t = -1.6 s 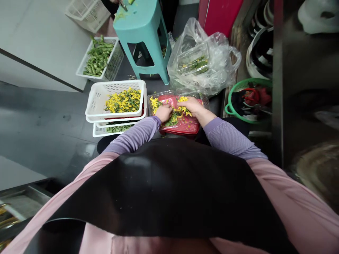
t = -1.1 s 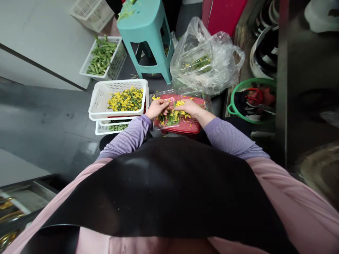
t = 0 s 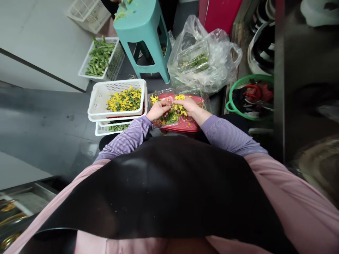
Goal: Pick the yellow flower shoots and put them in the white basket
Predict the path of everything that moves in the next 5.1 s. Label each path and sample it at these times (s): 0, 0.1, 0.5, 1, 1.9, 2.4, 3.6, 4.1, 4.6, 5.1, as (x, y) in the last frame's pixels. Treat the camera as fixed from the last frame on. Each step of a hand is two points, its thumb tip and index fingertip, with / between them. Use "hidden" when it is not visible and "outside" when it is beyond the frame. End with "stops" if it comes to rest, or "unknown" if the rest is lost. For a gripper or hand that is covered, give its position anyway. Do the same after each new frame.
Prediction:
bunch of yellow flower shoots: (180, 104) (181, 105) (187, 101) (182, 106) (183, 104) (182, 108) (123, 96) hidden hidden hidden
left hand: (172, 107)/(171, 109) (172, 107)/(172, 110) (173, 114)/(171, 116) (173, 106)/(171, 107) (172, 115)/(170, 118) (170, 115)/(169, 115) unknown
right hand: (171, 102)/(174, 100) (171, 103)/(174, 102) (178, 100)/(181, 98) (174, 107)/(176, 103) (175, 102)/(178, 101) (176, 109)/(179, 106) (113, 88)/(116, 91) (152, 92)/(157, 98) (174, 104)/(177, 107) (168, 111)/(170, 112)

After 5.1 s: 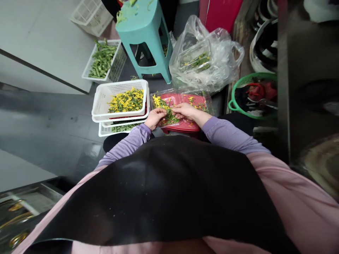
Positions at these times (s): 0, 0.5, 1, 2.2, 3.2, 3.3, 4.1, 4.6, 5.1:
bunch of yellow flower shoots: (169, 110) (172, 108) (173, 107) (171, 107) (182, 106) (184, 103) (176, 108) (184, 100) (177, 107)
right hand: (170, 111)/(172, 112) (170, 107)/(172, 108) (175, 102)/(177, 103) (170, 110)/(171, 110) (175, 102)/(176, 104) (178, 98)/(179, 99) (170, 113)/(174, 112) (179, 92)/(181, 95) (171, 111)/(173, 109)

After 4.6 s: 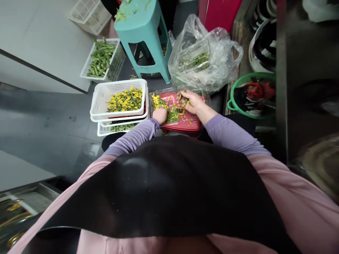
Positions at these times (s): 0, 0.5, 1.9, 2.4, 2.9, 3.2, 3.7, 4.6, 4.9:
bunch of yellow flower shoots: (183, 100) (176, 107) (174, 110) (186, 101) (173, 109) (175, 110) (186, 101) (174, 107) (173, 107)
left hand: (165, 114)/(165, 115) (170, 111)/(168, 111) (170, 111)/(169, 113) (172, 116)/(172, 116) (170, 110)/(169, 112) (170, 114)/(170, 114) (168, 110)/(170, 110) stops
right hand: (177, 92)/(179, 95) (170, 110)/(172, 109) (175, 114)/(175, 114) (183, 100)/(182, 97) (169, 115)/(172, 114) (170, 117)/(174, 116) (180, 95)/(182, 97) (169, 111)/(171, 112) (170, 112)/(168, 107)

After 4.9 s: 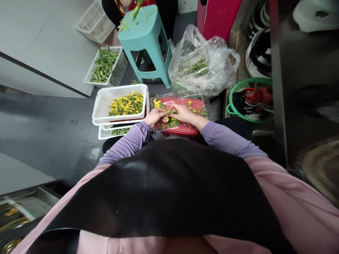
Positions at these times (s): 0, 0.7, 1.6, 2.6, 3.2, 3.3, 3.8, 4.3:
bunch of yellow flower shoots: (174, 111) (176, 107) (177, 115) (184, 109) (177, 109) (179, 107) (184, 108) (174, 108)
right hand: (171, 115)/(169, 111) (171, 109)/(173, 108) (171, 112)/(172, 112) (178, 101)/(182, 103) (170, 104)/(174, 105) (173, 101)/(177, 102) (176, 99)/(181, 102) (167, 114)/(168, 113)

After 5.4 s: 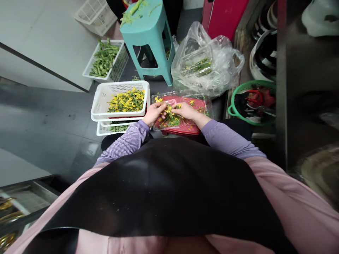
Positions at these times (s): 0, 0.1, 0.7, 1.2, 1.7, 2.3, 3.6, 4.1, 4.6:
bunch of yellow flower shoots: (177, 107) (177, 106) (179, 107) (178, 106) (178, 106) (178, 108) (173, 113) (179, 112) (178, 118)
left hand: (169, 105)/(168, 107) (174, 110)/(171, 109) (168, 111)/(167, 110) (174, 110)/(173, 115) (169, 105)/(168, 109) (168, 106)/(167, 108) (163, 113)/(164, 118) (163, 110)/(163, 111) (171, 119)/(174, 118)
right hand: (170, 111)/(172, 112) (170, 109)/(173, 111) (169, 109)/(172, 109) (170, 106)/(175, 107) (171, 107)/(174, 106) (172, 112)/(173, 113) (166, 111)/(171, 115) (170, 100)/(178, 105) (167, 115)/(171, 113)

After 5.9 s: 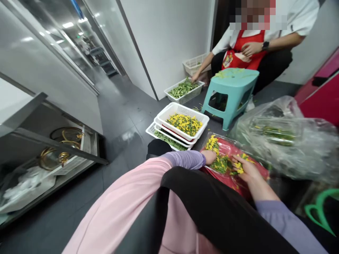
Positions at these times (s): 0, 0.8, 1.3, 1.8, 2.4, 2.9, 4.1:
bunch of yellow flower shoots: (239, 165) (231, 163) (232, 163) (231, 164) (231, 161) (243, 157) (240, 157)
left hand: (213, 159)/(215, 159) (229, 158)/(222, 156) (223, 153)/(218, 154) (220, 159)/(217, 158) (228, 155)/(227, 157) (231, 149)/(227, 153) (230, 152)/(230, 155)
right hand: (231, 156)/(236, 159) (222, 160)/(226, 163) (224, 161)/(226, 160) (223, 162)/(223, 162) (224, 158)/(225, 160) (236, 154)/(238, 157) (231, 154)/(234, 157)

